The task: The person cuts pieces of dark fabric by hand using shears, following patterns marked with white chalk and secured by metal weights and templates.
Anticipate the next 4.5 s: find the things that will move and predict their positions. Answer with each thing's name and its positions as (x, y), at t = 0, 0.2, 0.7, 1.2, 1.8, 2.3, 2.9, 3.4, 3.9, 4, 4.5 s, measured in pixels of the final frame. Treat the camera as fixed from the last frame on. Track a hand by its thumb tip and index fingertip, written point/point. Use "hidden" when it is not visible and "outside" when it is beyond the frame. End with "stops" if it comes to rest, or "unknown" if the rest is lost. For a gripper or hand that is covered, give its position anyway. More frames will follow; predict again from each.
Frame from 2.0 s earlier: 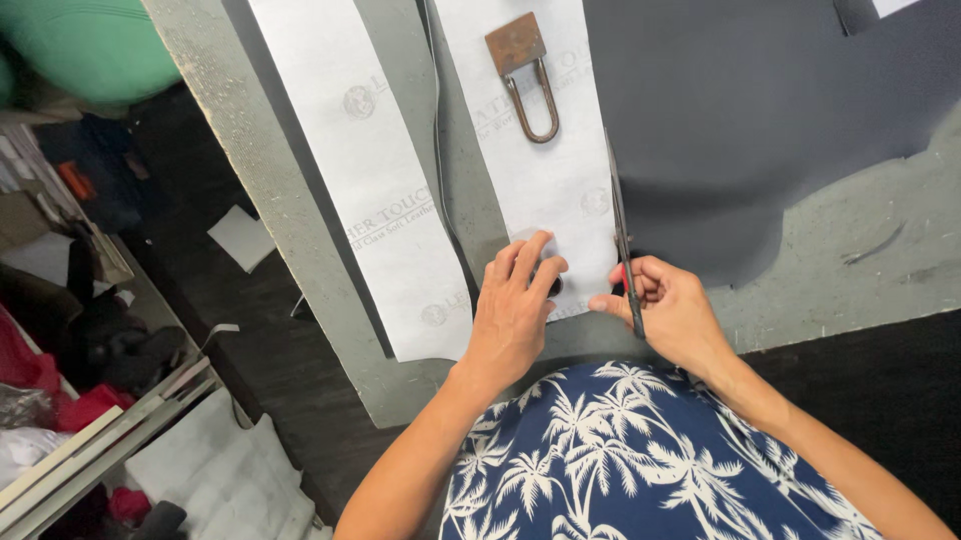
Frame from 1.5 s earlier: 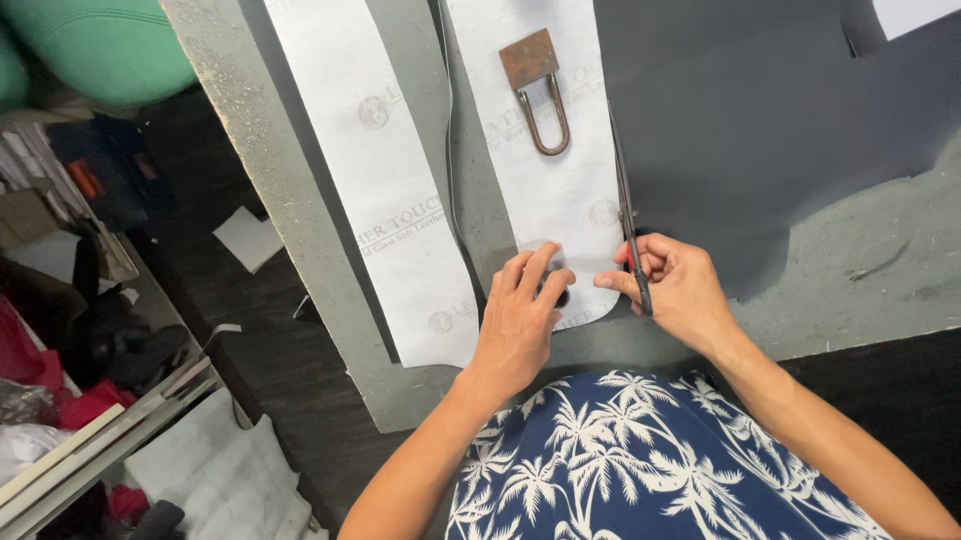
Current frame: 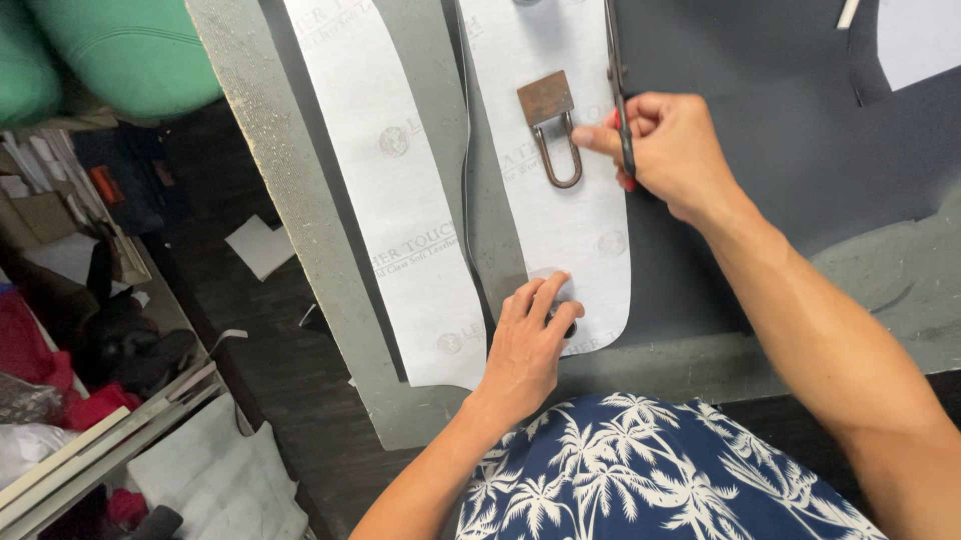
shears with red and black handles: (619, 90) (612, 62) (609, 30) outside outside outside outside outside (869, 213) (877, 248) outside
thin fabric offcut strip: (467, 180) (467, 180) (467, 180) (467, 180) (467, 180) (467, 180) (467, 180) (467, 180) (570, 251) (593, 261) (627, 446)
left hand: (559, 346)/(579, 313) (559, 343)/(580, 311) (584, 331)/(580, 284) (556, 31)/outside (540, 18)/outside (543, 25)/outside (542, 23)/outside (551, 32)/outside (564, 117)/(512, 71) (571, 171)/(525, 129) (632, 463)/(595, 434)
right hand: (580, 137)/(604, 143) (572, 119)/(599, 123) (573, 86)/(595, 98) outside outside outside outside outside (848, 290)/(861, 245) (860, 328)/(875, 285) (925, 306)/outside

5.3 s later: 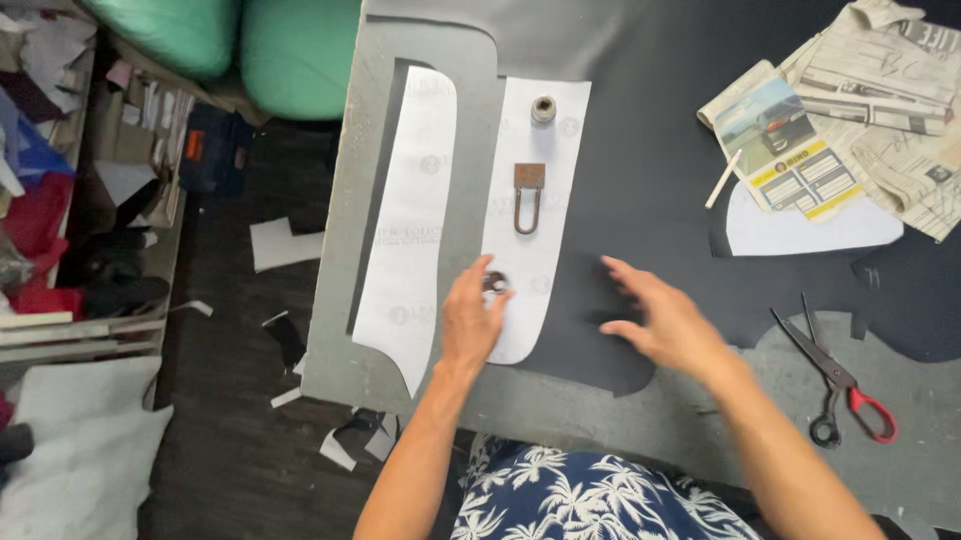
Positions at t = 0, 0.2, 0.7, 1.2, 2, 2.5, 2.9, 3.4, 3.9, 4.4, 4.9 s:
rusty padlock: (527, 192) (527, 192) (527, 192) (541, 129) (559, 119) stops
wide chrome socket: (494, 283) (546, 267) (573, 221) (606, 166) (667, 184) (858, 219) outside outside outside hidden hidden
steel socket with square hole: (544, 110) (544, 110) (544, 110) (551, 97) (554, 81) (554, 81) (554, 81) (554, 81) (554, 81) hidden hidden
white-backed pattern piece with square end: (530, 222) (530, 222) (530, 222) (504, 253) (416, 214) (445, 198) (477, 164) stops
newspaper template: (773, 143) (773, 143) (773, 143) (773, 143) (773, 143) (773, 143) (773, 143) (786, 130) (683, 213) (638, 229) (633, 217)
white marking pen: (724, 179) (724, 179) (724, 179) (724, 179) (724, 179) (724, 179) (724, 179) (733, 150) (499, 191) (499, 167) (499, 167)
left hand: (506, 294)/(492, 259) (565, 290)/(543, 244) (508, 310)/(486, 269) (439, 341)/(458, 322) (459, 219)/(430, 174) (502, 266)/(484, 233) (657, 273)/(658, 250) (713, 192)/(720, 160) (521, 220)/(499, 196) (636, 242)/(655, 208) (631, 224)/(646, 185)
right hand: (605, 331)/(608, 261) (554, 294)/(550, 256) (623, 178)/(644, 150) (522, 132)/(526, 96) (655, 207)/(659, 184) (825, 222)/(826, 204) (949, 251)/outside (819, 204)/(826, 175) (655, 301)/(647, 278) (620, 345)/(611, 306) (646, 300)/(659, 260)

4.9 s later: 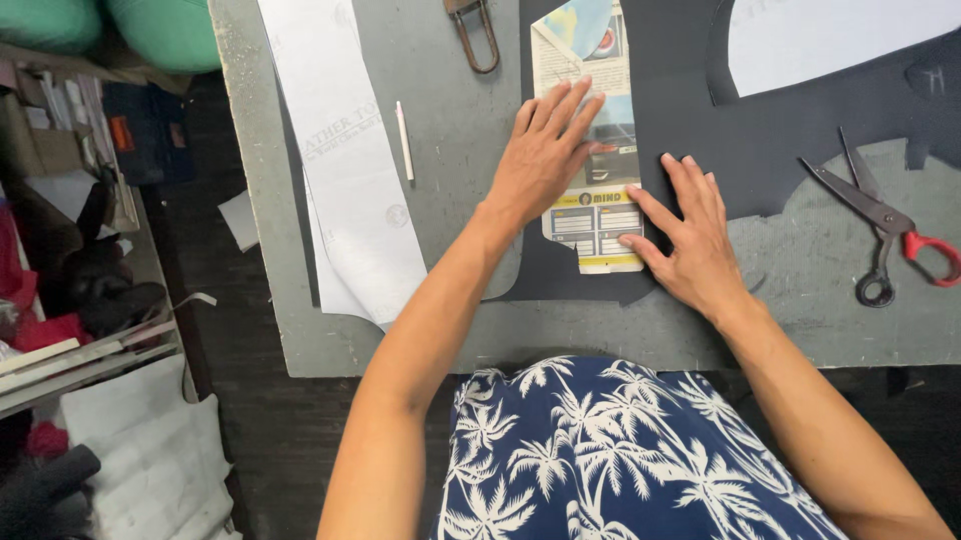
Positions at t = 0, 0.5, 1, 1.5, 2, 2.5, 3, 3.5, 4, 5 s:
rusty padlock: (473, 24) (473, 24) (473, 24) (473, 24) (524, 91) (575, 159) (578, 174) (587, 210) (572, 217) (572, 217)
left hand: (594, 145)/(600, 92) (468, 90)/(467, 50) (590, 183)/(589, 130) (541, 130)/(515, 85) outside (602, 216)/(665, 185) (517, 228)/(544, 193) (517, 224)/(543, 192) (598, 135)/(612, 97) (563, 55)/outside
right hand: (624, 241)/(631, 189) (618, 240)/(626, 186) (614, 240)/(623, 187) (610, 237)/(619, 185) (613, 238)/(622, 185) (620, 242)/(639, 193) (614, 213)/(589, 178) (599, 256)/(583, 218) (686, 230)/(699, 193) (726, 52)/outside

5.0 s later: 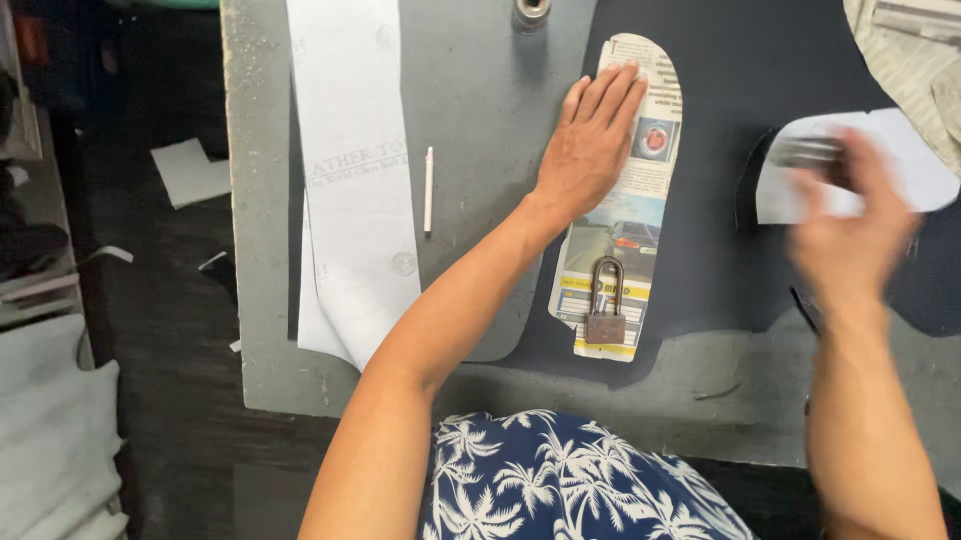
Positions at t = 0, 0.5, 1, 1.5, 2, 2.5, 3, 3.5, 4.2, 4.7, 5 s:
shears with red and black handles: (806, 312) (806, 312) (875, 338) (868, 349) (719, 437) (625, 438) (625, 439) (623, 437) (626, 424) (635, 403) (641, 379)
wide chrome socket: (811, 154) (636, 67) stops
steel socket with square hole: (530, 10) (530, 10) (603, 98) (656, 163) (633, 166) stops
left hand: (627, 130)/(640, 77) (576, 65)/(593, 2) (576, 70)/(568, 67) (643, 177)/(659, 123) (640, 354)/(656, 307) (628, 370)/(645, 312) (624, 372)/(644, 312) (626, 374)/(648, 312) (625, 376)/(645, 311) stops
right hand: (803, 175)/(841, 134) (657, 94)/(678, 14) (856, 367)/(908, 353) (837, 411)/(867, 391) (693, 502)/(695, 466) (591, 498)/(604, 475) (586, 493)/(599, 471) (583, 489)/(599, 475) (589, 475)/(604, 463) (601, 453)/(615, 443) (612, 431)/(624, 420)

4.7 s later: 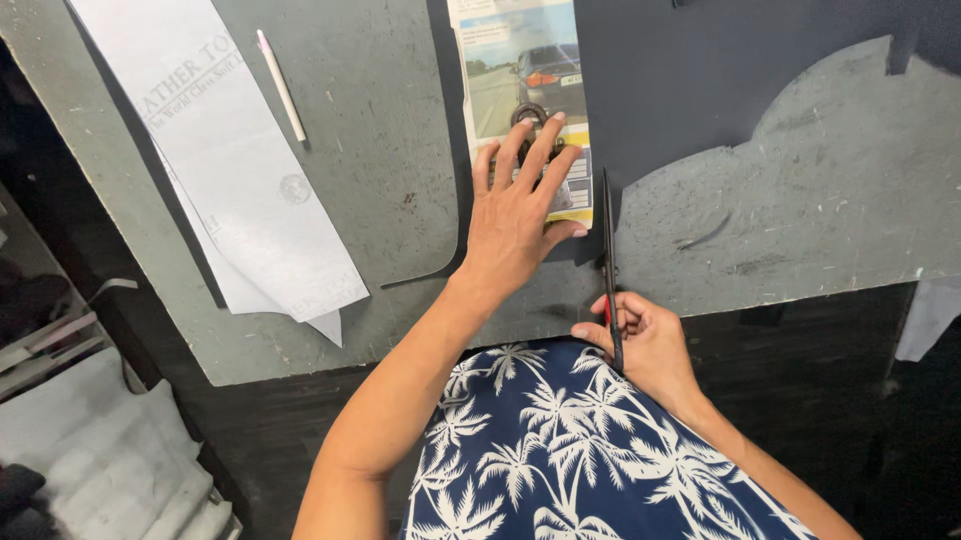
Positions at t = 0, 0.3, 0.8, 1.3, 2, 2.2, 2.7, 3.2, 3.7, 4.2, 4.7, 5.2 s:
shears with red and black handles: (611, 270) (611, 241) (611, 205) (609, 172) (599, 82) (598, 71) (599, 13) outside outside outside outside outside
left hand: (579, 235)/(576, 149) (581, 233)/(572, 146) (581, 228)/(568, 141) (577, 225)/(567, 141) (581, 227)/(565, 143) (580, 227)/(566, 140) (584, 225)/(568, 140) (584, 220)/(571, 134) (599, 197)/(567, 113) outside outside outside
right hand: (577, 332)/(594, 317) (582, 304)/(597, 290) (580, 273)/(597, 261) (577, 236)/(591, 226) (567, 154)/(580, 150) (568, 141)/(579, 139) (570, 86)/(582, 86) (584, 52)/(596, 51) (597, 20)/(607, 14) outside outside outside

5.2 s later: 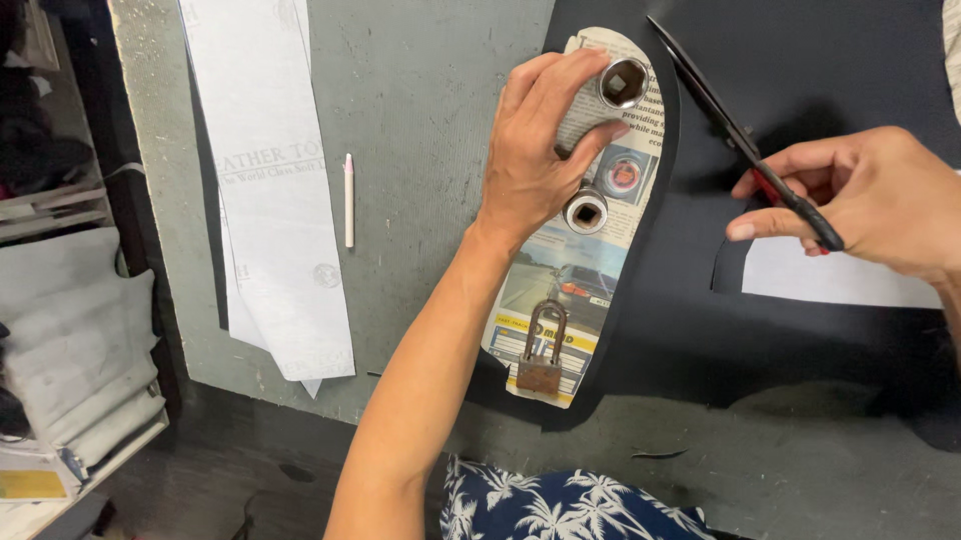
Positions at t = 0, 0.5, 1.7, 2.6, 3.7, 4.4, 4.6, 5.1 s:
shears with red and black handles: (742, 141) (768, 105) hidden (677, 420) (660, 430) (634, 421) (629, 423) (606, 414)
left hand: (619, 128)/(602, 57) (624, 130)/(610, 56) (554, 161)/(539, 148) (557, 411)/(573, 402) (560, 407)/(574, 400) (566, 409)/(577, 403) stops
right hand: (738, 237)/(750, 207) (777, 194)/(784, 150) (790, 264)/(783, 207) (699, 491)/(705, 442) (678, 499)/(687, 451) (650, 495)/(668, 457) (641, 497)/(657, 457) (622, 490)/(641, 452)

